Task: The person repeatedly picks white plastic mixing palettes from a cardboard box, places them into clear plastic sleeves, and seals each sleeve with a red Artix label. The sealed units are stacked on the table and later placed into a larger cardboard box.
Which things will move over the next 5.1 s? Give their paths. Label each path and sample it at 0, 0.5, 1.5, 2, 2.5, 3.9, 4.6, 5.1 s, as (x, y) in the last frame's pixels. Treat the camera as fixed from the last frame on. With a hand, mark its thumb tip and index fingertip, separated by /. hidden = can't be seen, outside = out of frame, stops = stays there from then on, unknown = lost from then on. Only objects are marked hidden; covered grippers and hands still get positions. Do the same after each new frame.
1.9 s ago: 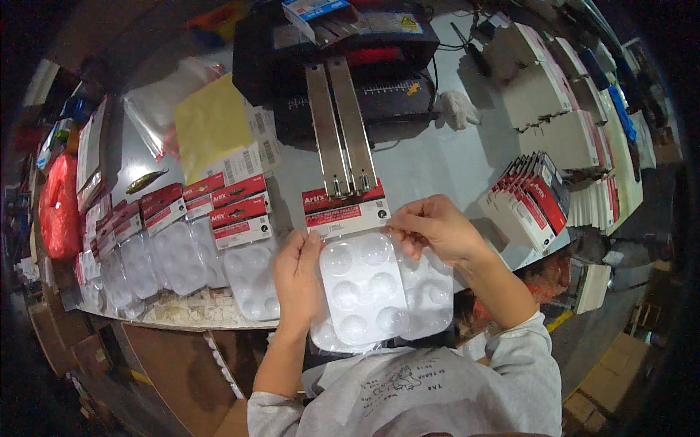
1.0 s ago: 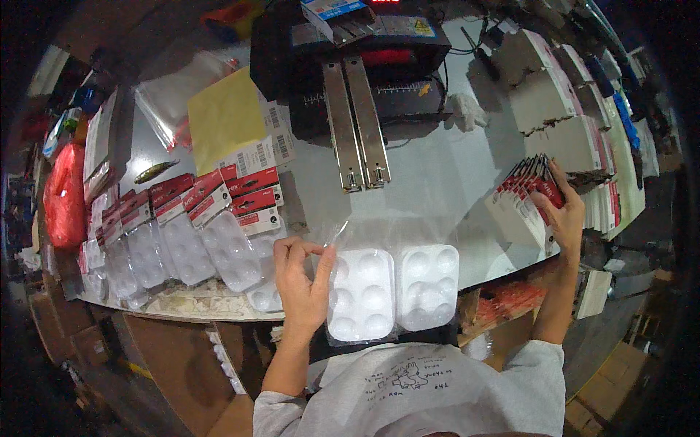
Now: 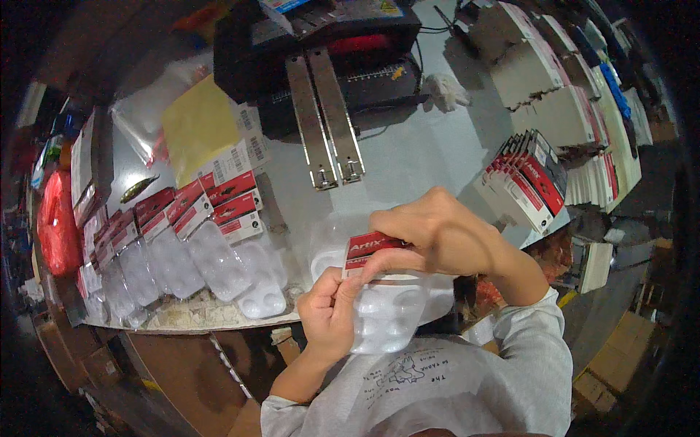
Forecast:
white palette in clear sleeve: (385, 315) (367, 303) (350, 254) (272, 270) (235, 279) stops
red Artix header card: (377, 256) (357, 227) (318, 177) (246, 200) (192, 225) stops
white palette in clear sleeve: hidden hidden (355, 321) (355, 321) (342, 294) (355, 304) (348, 261) (286, 270)
red Artix header card: hidden hidden hidden hidden (552, 169) (341, 224) (330, 187) (262, 195)
left hand: (356, 274)/(361, 280) (316, 262)/(334, 266) (299, 205)/(307, 210) (229, 225)/(220, 214) (308, 262)/(301, 265) (303, 257)/(318, 261) (304, 215)/(308, 227) (242, 222)/(245, 226)
right hand: (374, 275)/(391, 240) (405, 250)/(407, 261) (379, 187)/(375, 196) (519, 166)/(539, 126) (537, 167)/(547, 147) (396, 239)/(393, 253) (379, 191)/(376, 203) (519, 154)/(515, 143)

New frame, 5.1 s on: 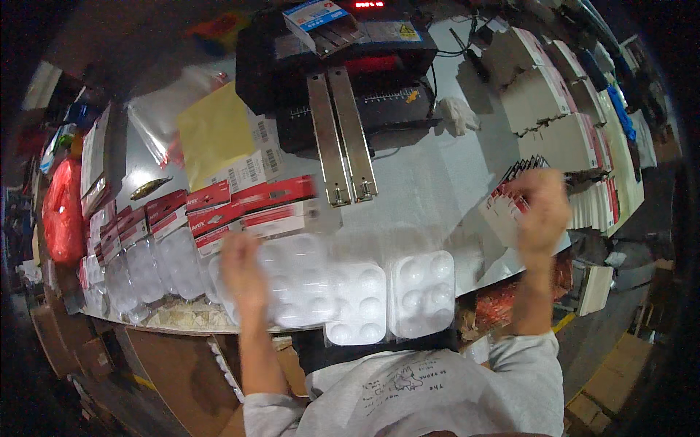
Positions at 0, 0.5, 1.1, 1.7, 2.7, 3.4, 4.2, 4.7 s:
white palette in clear sleeve: (295, 280) (251, 289) stops
red Artix header card: (276, 206) (220, 232) stops
white palette in clear sleeve: (357, 304) (352, 304) (381, 323) (364, 313) (291, 281) (280, 264) stops
red Artix header card: hidden (555, 192) (403, 271) (358, 246) (268, 208) (273, 201) stops
white palette in clear sleeve: hidden hidden hidden hidden (357, 304) (379, 308) (377, 327) (364, 316)
red Artix header card: hidden hidden hidden hidden hidden (553, 190) (389, 275) (361, 254)
left hand: (254, 231)/(256, 235) (318, 267)/(316, 269) (363, 289)/(360, 287) (321, 273)/(332, 274) (245, 241)/(242, 234) (369, 265)/(366, 259) (360, 288)/(361, 288) (319, 277)/(332, 278)
right hand: (523, 181)/(520, 170) (532, 201)/(550, 171) (389, 290)/(397, 268) (413, 268)/(409, 271) (495, 219)/(476, 221) (533, 202)/(549, 168) (387, 293)/(399, 264) (412, 277)/(406, 277)

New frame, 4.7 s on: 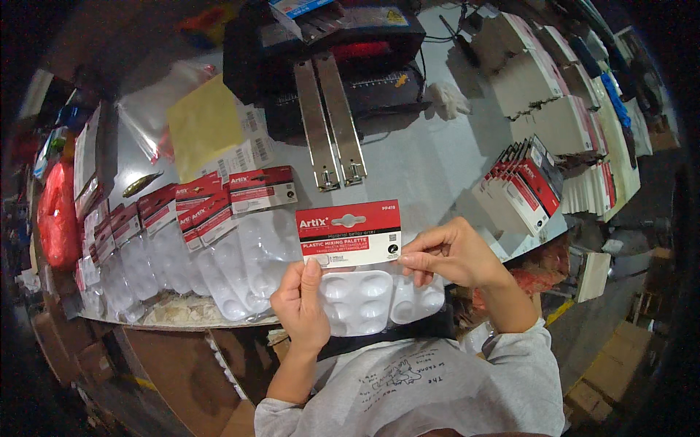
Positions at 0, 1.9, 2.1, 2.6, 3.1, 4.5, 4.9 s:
white palette in clear sleeve: (270, 251) (237, 245) (245, 239) hidden hidden hidden hidden
red Artix header card: (262, 189) (223, 197) (229, 194) hidden hidden hidden hidden
white palette in clear sleeve: (357, 302) (215, 268) (201, 268) stops
red Artix header card: (349, 235) (186, 214) stops
white palette in clear sleeve: hidden (347, 287) (347, 287) (369, 305) (347, 292) (241, 275) (241, 275)
red Artix header card: hidden (536, 174) (546, 173) (381, 234) (342, 226) (231, 217) (231, 217)
left hand: (311, 264)/(324, 265) (247, 243)/(218, 214) (309, 259)/(296, 262) (346, 272)/(351, 270) (304, 254)/(312, 254) (297, 260)/(277, 253) (290, 257)/(297, 259)
right hand: (405, 261)/(400, 262) (520, 202)/(545, 148) (528, 191)/(543, 150) (378, 255)/(386, 229) (392, 238)/(398, 226) (522, 201)/(549, 155) (528, 183)/(543, 155)

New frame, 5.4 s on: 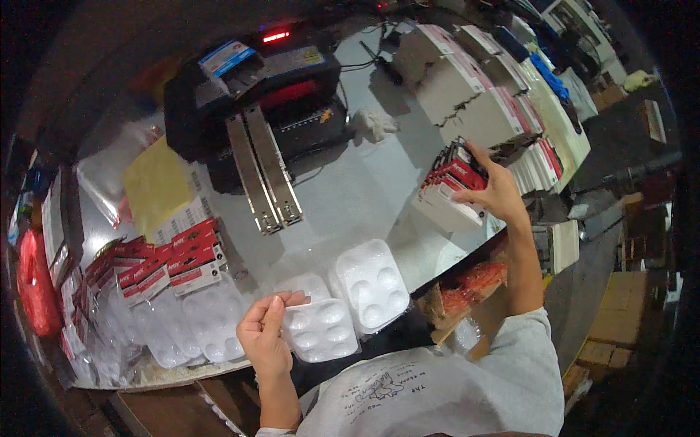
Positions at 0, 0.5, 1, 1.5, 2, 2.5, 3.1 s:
white palette in clear sleeve: (320, 329) (327, 340) (333, 335) (343, 320) (341, 322) (322, 322) (318, 304)
red Artix header card: (472, 169) (472, 168) (471, 166) (394, 256) (326, 277) (298, 264) (286, 244)
left hand: (277, 299)/(286, 294) (287, 309)/(295, 301) (292, 304)/(303, 298) (321, 299)/(325, 282) (314, 298)/(314, 296) (270, 295)/(284, 297) (263, 272)/(275, 279)
right hand: (455, 201)/(472, 145) (456, 191)/(469, 144) (463, 177)/(468, 146) (393, 259)/(376, 236) (326, 282)/(320, 263) (349, 273)/(352, 282) (330, 241)/(332, 253)

